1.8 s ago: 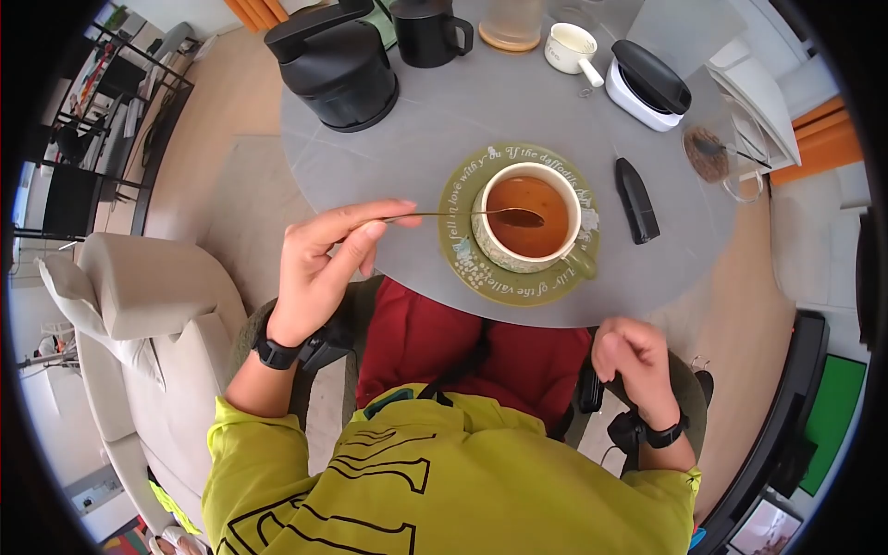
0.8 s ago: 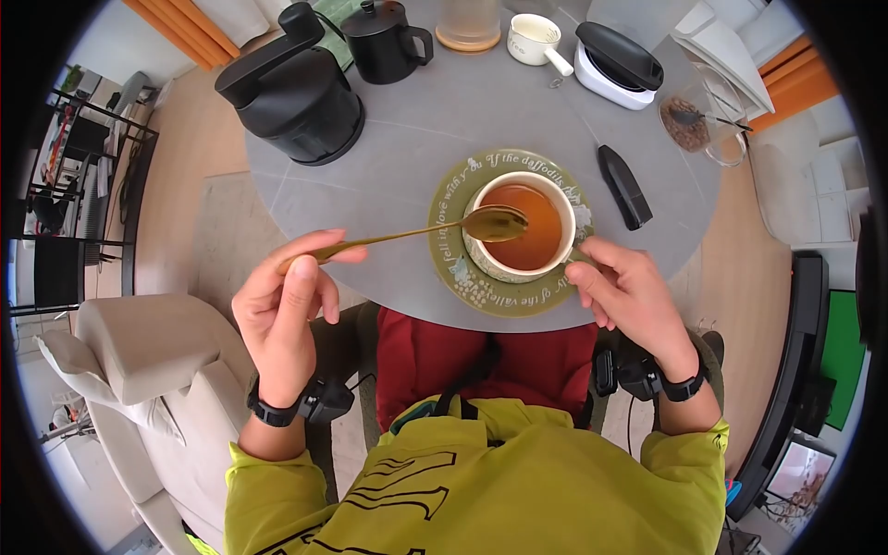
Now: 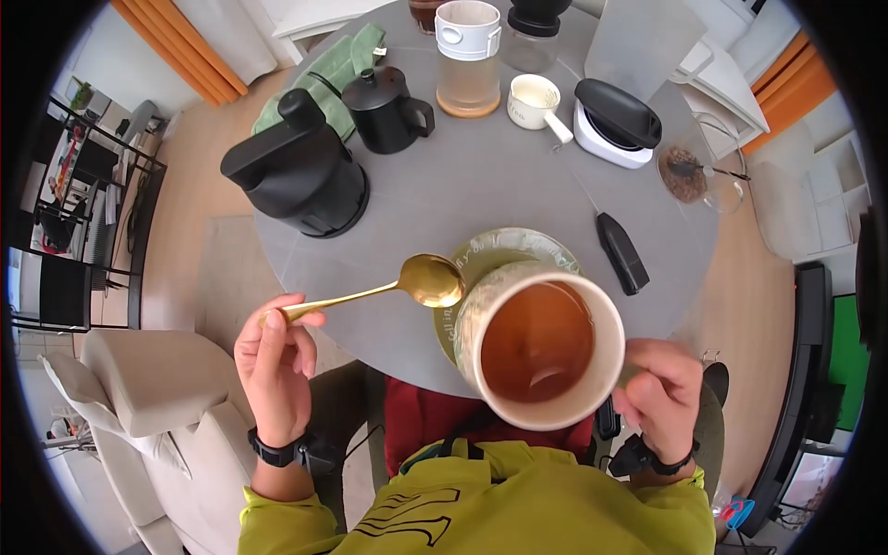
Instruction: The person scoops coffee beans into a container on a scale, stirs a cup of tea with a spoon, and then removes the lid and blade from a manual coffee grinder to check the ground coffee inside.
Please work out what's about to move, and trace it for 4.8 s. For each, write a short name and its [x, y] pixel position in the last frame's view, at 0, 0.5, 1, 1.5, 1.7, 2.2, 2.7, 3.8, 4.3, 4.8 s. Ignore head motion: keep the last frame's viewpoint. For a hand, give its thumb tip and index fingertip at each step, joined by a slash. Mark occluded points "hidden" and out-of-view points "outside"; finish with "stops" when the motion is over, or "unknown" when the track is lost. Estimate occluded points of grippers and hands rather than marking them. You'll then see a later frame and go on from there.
gold spoon: [375, 291] [365, 291] [368, 291] [365, 291] [359, 282] [361, 276] [366, 279] [522, 322] [509, 335] [503, 347]
floral teacup with green handle: [541, 347] [537, 380] [536, 384] [532, 380] [538, 352] [520, 308] [515, 311] [527, 318] stops
left hand: [268, 312]/[297, 293] [261, 311]/[289, 292] [265, 310]/[295, 294] [262, 310]/[294, 292] [256, 308]/[287, 289] [259, 308]/[286, 286] [261, 310]/[290, 289] [468, 320]/[485, 301] [453, 319]/[466, 308] [455, 332]/[462, 323]
right hand: [623, 377]/[614, 390] [628, 427]/[623, 400] [636, 421]/[623, 405] [641, 410]/[620, 402] [648, 372]/[615, 379] [602, 331]/[581, 351] [588, 334]/[571, 356] [580, 427]/[572, 422] [586, 429]/[586, 428] [584, 427]/[584, 428]

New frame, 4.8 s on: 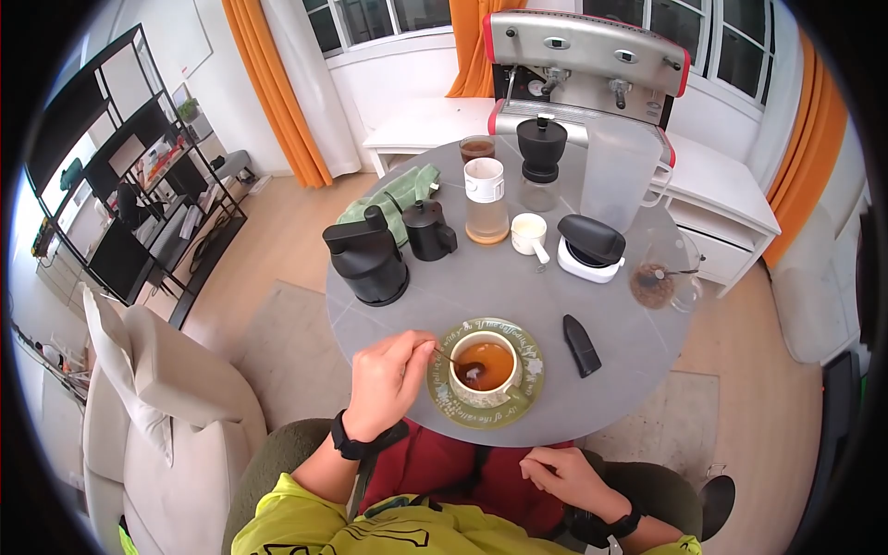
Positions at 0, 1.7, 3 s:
gold spoon: [452, 362] [460, 342] [457, 343]

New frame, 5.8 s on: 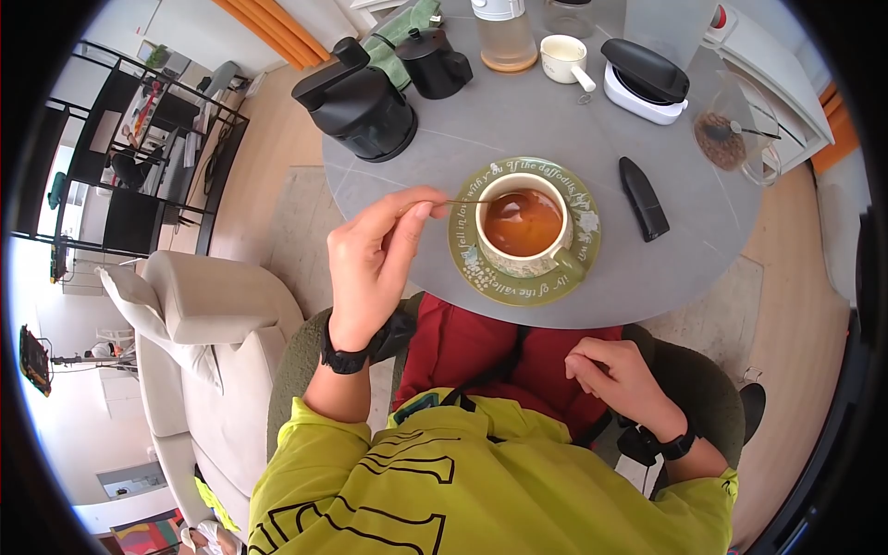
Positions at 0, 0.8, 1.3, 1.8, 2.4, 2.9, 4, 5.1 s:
gold spoon: [469, 203] [476, 227] [459, 204] [443, 212] [461, 240] [450, 226] [401, 173] [377, 174]
floral teacup with green handle: [523, 225] [523, 225] [523, 225] [523, 225] [523, 225] [523, 225] [517, 218] [478, 226]
left hand: [421, 204]/[435, 195] [420, 213]/[434, 204] [387, 212]/[409, 195] [373, 228]/[397, 209] [389, 242]/[417, 226] [371, 225]/[395, 219] [306, 206]/[329, 204] [302, 208]/[313, 199]
right hand: [572, 362]/[576, 371] [570, 363]/[574, 372] [568, 364]/[572, 373] [555, 370]/[558, 376] [565, 361]/[566, 378] [588, 270]/[590, 247] [579, 246]/[574, 283] [608, 312]/[574, 311]

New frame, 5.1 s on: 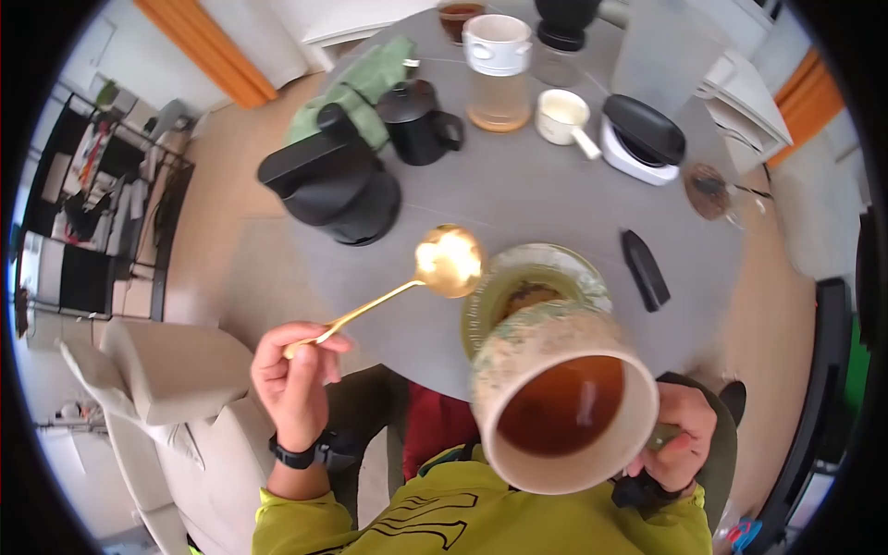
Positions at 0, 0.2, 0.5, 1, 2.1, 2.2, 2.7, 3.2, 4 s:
gold spoon: [388, 294] [384, 294] [394, 296] [396, 291] [407, 301] [407, 302] [421, 304] [483, 355] [522, 356]
floral teacup with green handle: [562, 400] [557, 398] [566, 398] [563, 348] [541, 328] stops
left hand: [302, 346]/[313, 330] [304, 343]/[314, 326] [299, 350]/[316, 335] [299, 348]/[313, 332] [306, 357]/[324, 341] [307, 357]/[325, 341] [324, 361]/[336, 342] [419, 390]/[428, 387] [462, 350]/[477, 340]
right hand: [670, 449]/[626, 432] [650, 456]/[626, 432] [677, 447]/[631, 431] [664, 388]/[614, 384] [608, 362]/[590, 388] [608, 362]/[589, 387] [602, 363]/[584, 377] [631, 395]/[638, 363] [594, 442]/[593, 443]

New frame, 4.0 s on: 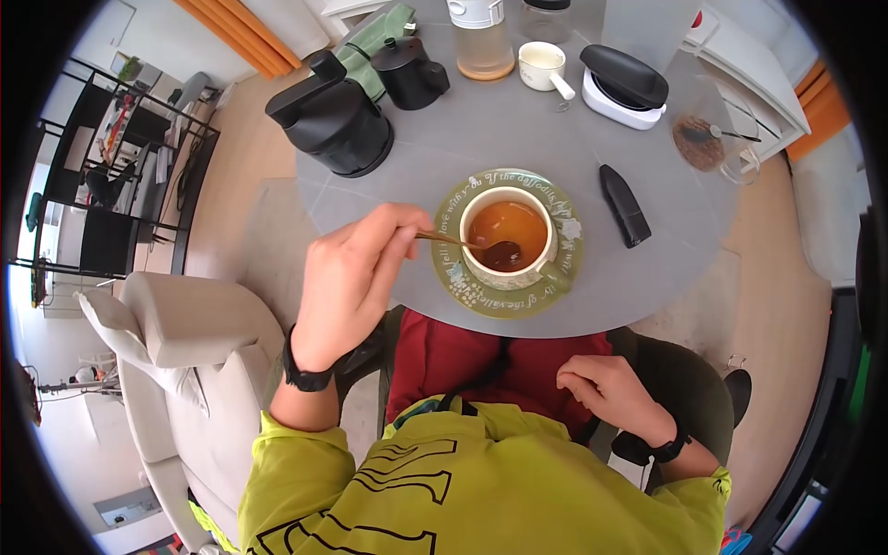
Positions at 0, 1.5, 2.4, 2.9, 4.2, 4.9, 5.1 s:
gold spoon: [465, 244] [463, 237] [496, 236] [477, 247] [473, 216] [467, 220] [474, 214]
left hand: [407, 232]/[421, 223] [422, 221]/[433, 216] [452, 224]/[471, 220] [439, 234]/[451, 227] [413, 208]/[429, 192] [416, 217]/[424, 194] [421, 213]/[428, 191]
right hand: [565, 378]/[564, 381] [575, 368]/[574, 373] [580, 387]/[606, 385] [572, 393]/[606, 392] [708, 425]/[701, 407] [682, 264]/[670, 246] [644, 352]/[626, 348]

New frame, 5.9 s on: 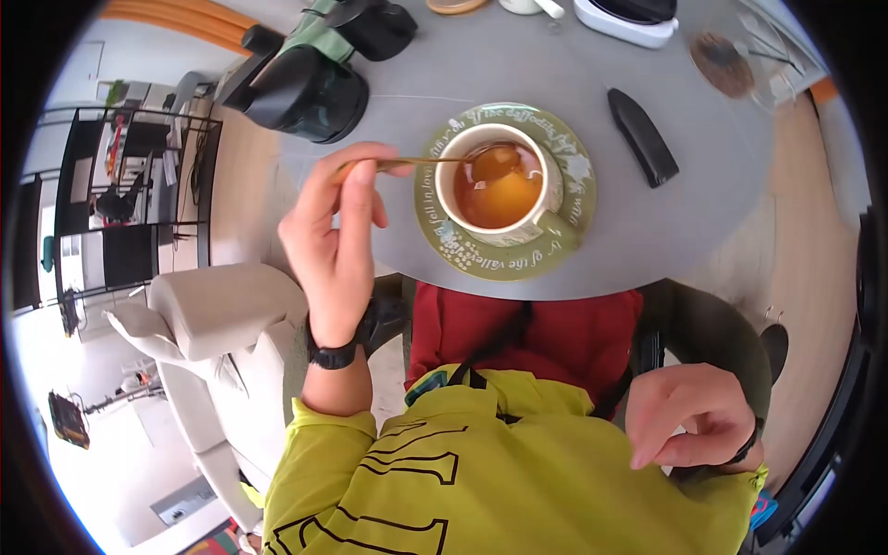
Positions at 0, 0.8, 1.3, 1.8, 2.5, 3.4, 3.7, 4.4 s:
gold spoon: [437, 160] [418, 163] [435, 171] [430, 200] [395, 193] [363, 185] [344, 177] [301, 190]
floral teacup with green handle: [498, 186] [498, 186] [498, 186] [498, 186] [498, 186] [491, 185] [483, 195] [434, 251]
left hand: [365, 165]/[384, 152] [371, 165]/[388, 154] [381, 169]/[404, 159] [373, 182]/[392, 177] [341, 219]/[360, 204] [300, 232]/[317, 207] [241, 209]/[269, 185] [189, 226]/[213, 198]
right hand: [648, 459]/[634, 459] [646, 443]/[631, 443] [638, 426]/[624, 423] [635, 408]/[624, 401] [615, 268]/[606, 225] [553, 214]/[556, 255] [560, 238]/[564, 278] [522, 323]/[539, 320]

